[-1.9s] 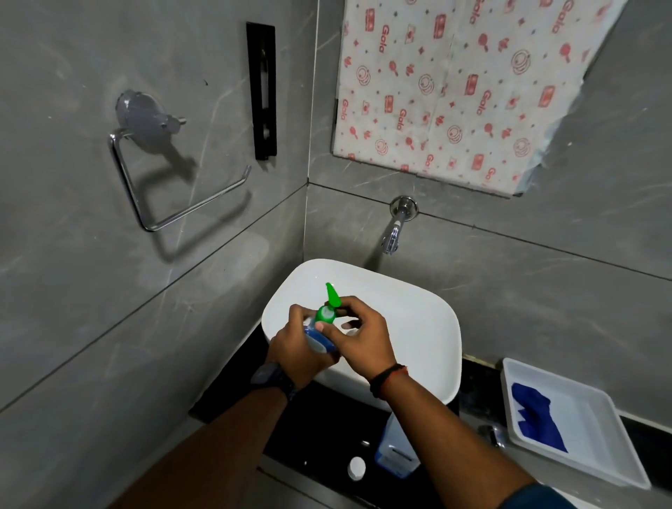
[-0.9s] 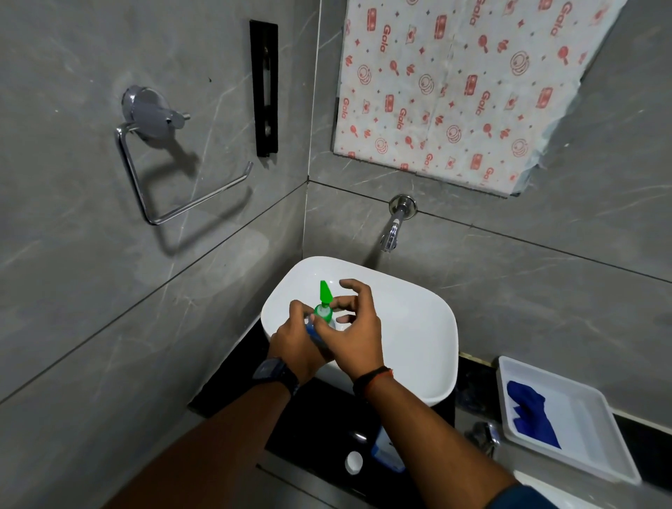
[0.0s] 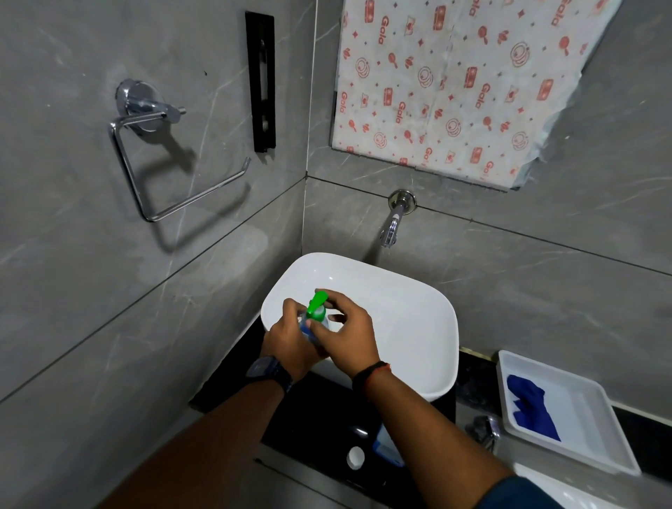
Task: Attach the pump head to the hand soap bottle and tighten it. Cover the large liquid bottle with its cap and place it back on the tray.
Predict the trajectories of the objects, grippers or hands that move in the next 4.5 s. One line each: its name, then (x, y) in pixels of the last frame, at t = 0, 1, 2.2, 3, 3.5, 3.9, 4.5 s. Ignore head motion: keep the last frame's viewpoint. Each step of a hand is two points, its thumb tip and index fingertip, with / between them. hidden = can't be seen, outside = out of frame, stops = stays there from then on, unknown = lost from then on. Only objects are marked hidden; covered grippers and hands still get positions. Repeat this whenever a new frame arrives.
small blue hand soap bottle: (311, 329) (288, 333) (257, 350) (251, 374) stops
green pump head: (317, 304) (289, 303) (249, 327) (244, 351) stops
large translucent bottle of blue liquid: (385, 447) (385, 447) (385, 447) (385, 447) (385, 447) (385, 447) (405, 426)
left hand: (330, 337)/(302, 316) (305, 342)/(282, 317) (279, 360)/(248, 331) (272, 389)/(251, 350) (288, 400)/(240, 373) (368, 446)/(343, 400) (358, 463)/(353, 450)
right hand: (305, 322)/(313, 294) (281, 317)/(286, 304) (289, 348)/(294, 342) (268, 419)/(287, 387) (322, 362)/(333, 340) (441, 393)/(466, 384) (391, 446)/(414, 410)

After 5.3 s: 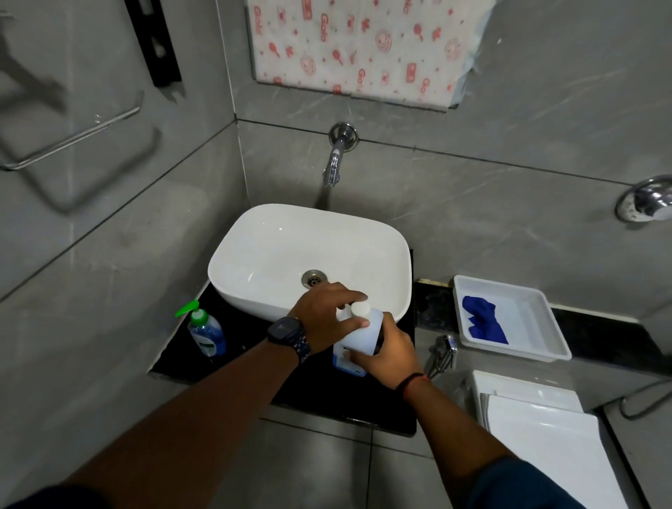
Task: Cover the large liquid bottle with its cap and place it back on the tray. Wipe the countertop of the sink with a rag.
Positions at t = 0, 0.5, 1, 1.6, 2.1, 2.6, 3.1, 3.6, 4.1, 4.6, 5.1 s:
large translucent bottle of blue liquid: (359, 338) (358, 342) (360, 337) (359, 333) (363, 326) (371, 268) (502, 275) (536, 295) (530, 293) stops
white bottle cap: (360, 309) (359, 312) (363, 304) (362, 299) (367, 288) (387, 228) (532, 250) (555, 280) (546, 275) stops
left hand: (365, 322)/(365, 298) (373, 326)/(375, 305) (363, 310)/(355, 297) (370, 309)/(366, 290) (371, 314)/(350, 268) (375, 314)/(355, 279) (491, 298)/(468, 264) (494, 308)/(474, 276) (483, 309)/(461, 281) (476, 305)/(469, 288) (453, 346)/(458, 326)
right hand: (341, 355)/(365, 315) (340, 354)/(363, 312) (347, 350)/(369, 311) (345, 345)/(366, 306) (353, 331)/(371, 294) (352, 274)/(383, 239) (497, 272)/(531, 264) (529, 293)/(557, 287) (517, 292)/(545, 293) (487, 313)/(492, 298) (472, 331)/(479, 314)

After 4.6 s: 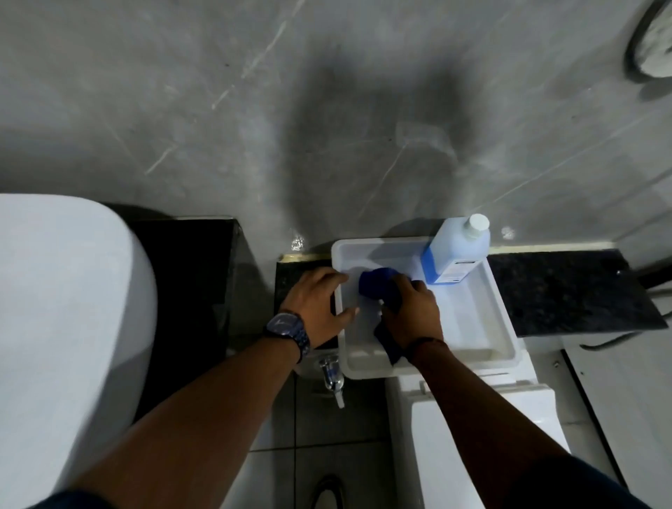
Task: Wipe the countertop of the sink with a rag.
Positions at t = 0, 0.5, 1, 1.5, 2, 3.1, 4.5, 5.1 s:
blue rag: (382, 299) (246, 495) outside outside outside outside outside (385, 294)
left hand: (356, 306)/(346, 271) outside outside outside outside outside outside (359, 321)/(351, 287)
right hand: (385, 302)/(392, 272) (266, 498)/(282, 445) outside outside outside outside outside (387, 293)/(392, 273)

